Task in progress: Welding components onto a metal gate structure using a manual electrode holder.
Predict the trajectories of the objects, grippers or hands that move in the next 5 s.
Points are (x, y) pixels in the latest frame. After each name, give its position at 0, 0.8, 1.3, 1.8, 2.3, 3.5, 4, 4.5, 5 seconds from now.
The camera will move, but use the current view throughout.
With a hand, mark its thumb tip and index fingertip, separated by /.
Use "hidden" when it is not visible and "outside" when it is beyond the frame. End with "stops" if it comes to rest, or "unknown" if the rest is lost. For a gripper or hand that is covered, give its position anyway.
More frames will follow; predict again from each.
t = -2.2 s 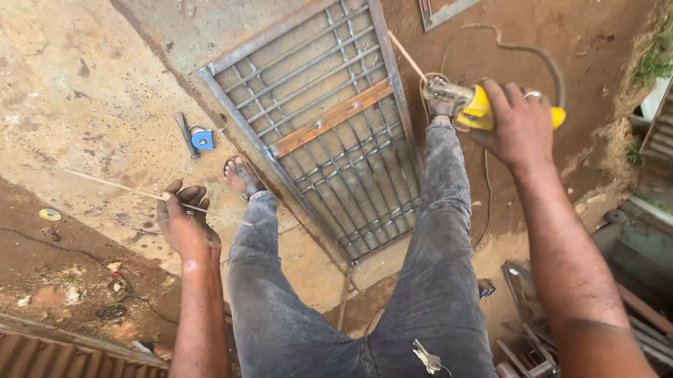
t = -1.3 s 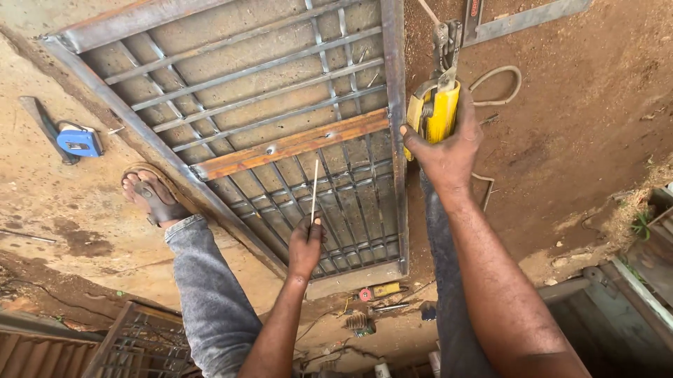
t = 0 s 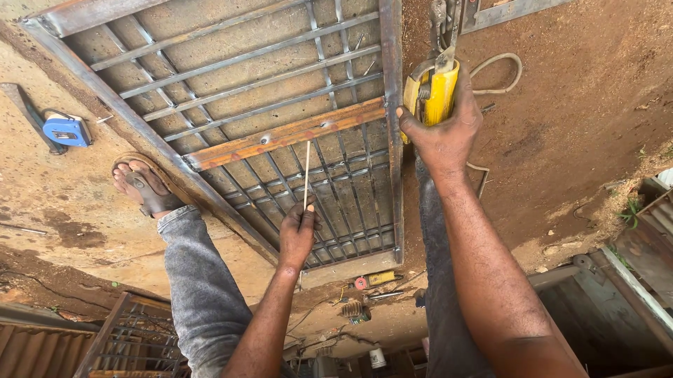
right hand: (401, 113)/(459, 63) (398, 110)/(456, 64) (395, 112)/(452, 65) (395, 110)/(455, 66) (393, 111)/(448, 65) stops

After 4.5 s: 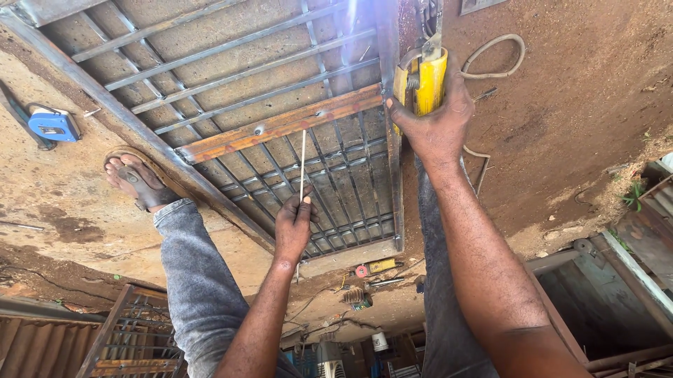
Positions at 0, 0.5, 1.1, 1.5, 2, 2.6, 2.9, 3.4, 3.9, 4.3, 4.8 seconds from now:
yellow electrode holder with clamped electrode: (426, 79) (427, 79) (441, 190) (417, 185) (412, 185) stops
loose welding rod: (302, 172) (303, 172) (308, 183) (303, 188) stops
grey welding cable: (520, 45) (519, 46) (468, 137) (469, 144) stops
left hand: (308, 200)/(311, 189) (309, 199)/(311, 189) (311, 208)/(316, 199) (306, 214)/(310, 205) stops
right hand: (391, 101)/(447, 52) (389, 103)/(445, 53) (417, 202)/(451, 172) (394, 197)/(429, 171) (389, 197)/(424, 171) stops

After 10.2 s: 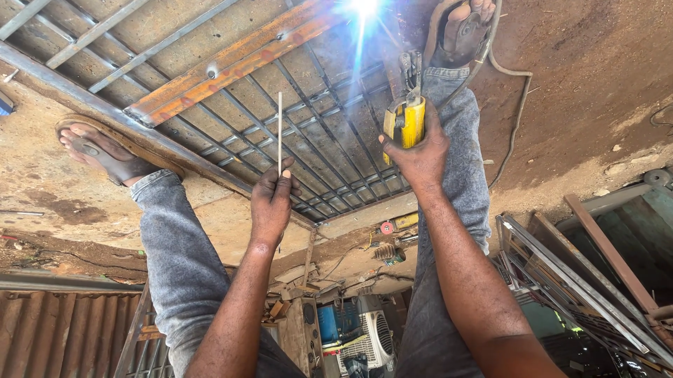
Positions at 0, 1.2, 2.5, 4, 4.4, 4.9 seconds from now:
yellow electrode holder with clamped electrode: (409, 118) (409, 118) (630, 92) outside outside outside
loose welding rod: (280, 141) (279, 141) outside outside outside outside
grey welding cable: (491, 58) (493, 59) outside (335, 315) (323, 336) outside
left hand: (288, 175)/(293, 162) (288, 174)/(293, 161) (33, 270)/(21, 244) outside outside outside
right hand: (382, 140)/(420, 98) (383, 137)/(421, 96) (529, 128)/(666, 46) outside outside outside

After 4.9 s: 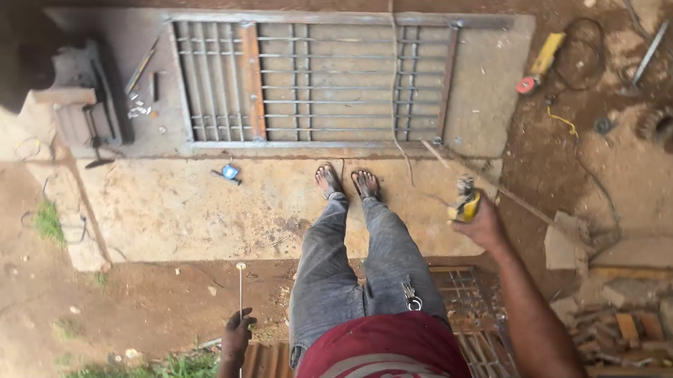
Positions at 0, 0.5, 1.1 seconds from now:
yellow electrode holder with clamped electrode: (466, 205) (640, 160) (571, 245)
loose welding rod: (241, 299) (275, 335) (354, 313)
grey welding cable: (395, 116) (460, 133) (528, 151)
left hand: (250, 316)/(253, 307) (284, 352)/(286, 345) (363, 328)/(362, 329)
right hand: (451, 223)/(464, 193) (613, 182)/(668, 155) (564, 265)/(580, 229)

